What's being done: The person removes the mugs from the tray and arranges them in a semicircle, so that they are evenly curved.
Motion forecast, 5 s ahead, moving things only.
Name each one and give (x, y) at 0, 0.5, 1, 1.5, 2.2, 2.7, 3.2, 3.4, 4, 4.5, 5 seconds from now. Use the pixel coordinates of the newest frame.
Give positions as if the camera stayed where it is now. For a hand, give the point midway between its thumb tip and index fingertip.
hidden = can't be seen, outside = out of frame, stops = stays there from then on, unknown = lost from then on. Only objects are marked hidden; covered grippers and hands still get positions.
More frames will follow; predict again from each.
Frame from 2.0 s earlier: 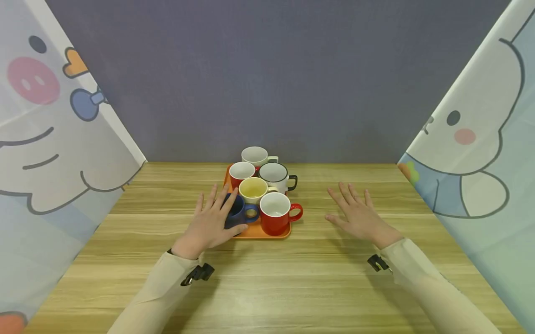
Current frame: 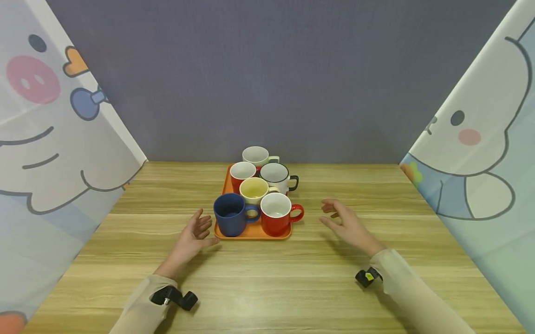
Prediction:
red mug with white interior: (275, 214) (275, 214) (275, 214) (276, 214) (276, 214) (276, 213) (280, 209) (282, 207) (290, 203) (298, 200) (307, 198)
right hand: (323, 212) (313, 211) (300, 211) (296, 212) (295, 212) (296, 211) (299, 206) (302, 205) (311, 202) (320, 200) (330, 199)

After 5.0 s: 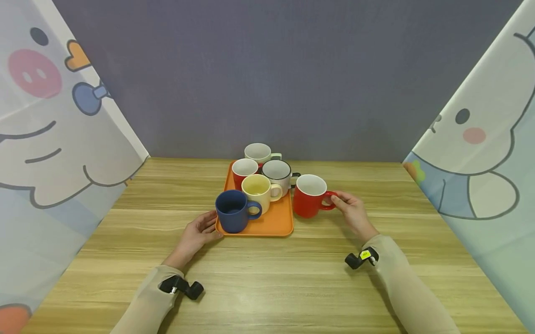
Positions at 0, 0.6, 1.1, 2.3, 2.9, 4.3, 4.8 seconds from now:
red mug with white interior: (309, 196) (319, 194) (326, 192) stops
right hand: (332, 197) (342, 196) (348, 195) (351, 197) (351, 197) (347, 183) (328, 188)

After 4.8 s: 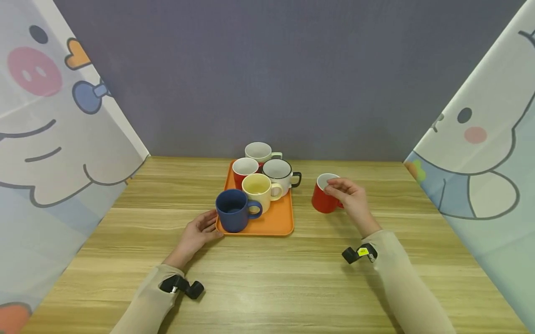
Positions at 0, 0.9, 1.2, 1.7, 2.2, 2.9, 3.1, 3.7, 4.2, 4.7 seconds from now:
right hand: (329, 187) (296, 206) (288, 209) (274, 212) (263, 213) (259, 212) (259, 211) (258, 212) (254, 215) (249, 216)

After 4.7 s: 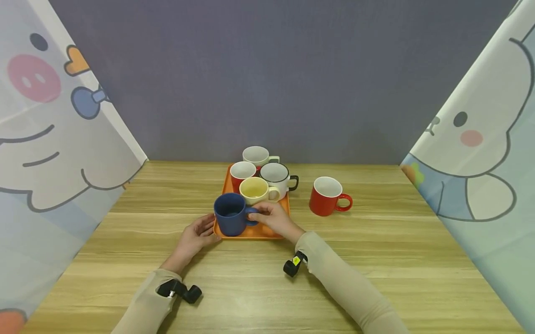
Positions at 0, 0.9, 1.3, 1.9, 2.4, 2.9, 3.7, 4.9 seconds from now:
dark blue mug: (231, 214) (232, 213) (236, 209) (243, 201) (254, 190) (272, 179) (306, 164) (341, 156)
right hand: (247, 219) (248, 217) (252, 212) (262, 203) (275, 193) (293, 182) (327, 170) (357, 164)

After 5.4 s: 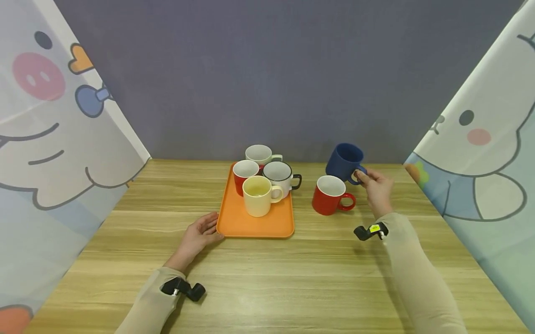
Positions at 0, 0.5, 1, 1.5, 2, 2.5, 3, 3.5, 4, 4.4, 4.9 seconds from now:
dark blue mug: (344, 162) (342, 172) stops
right hand: (360, 171) (358, 181) (357, 185) (356, 188) (356, 188) (357, 186) (365, 175) (355, 170) (329, 174) (311, 180) (291, 192)

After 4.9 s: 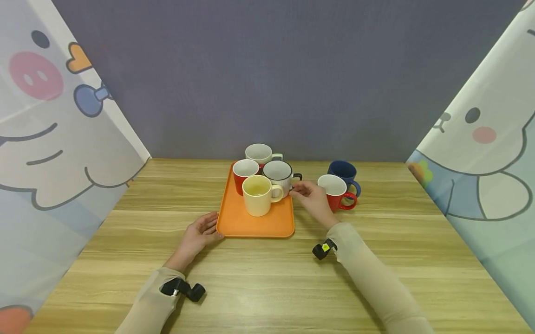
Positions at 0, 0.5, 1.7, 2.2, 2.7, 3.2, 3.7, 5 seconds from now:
pale yellow mug: (257, 196) (257, 196) (255, 197) (253, 200) (252, 201) (251, 203) (254, 203) (277, 181)
right hand: (291, 191) (282, 192) (275, 199) (268, 205) (265, 209) (262, 213) (266, 211) (294, 191)

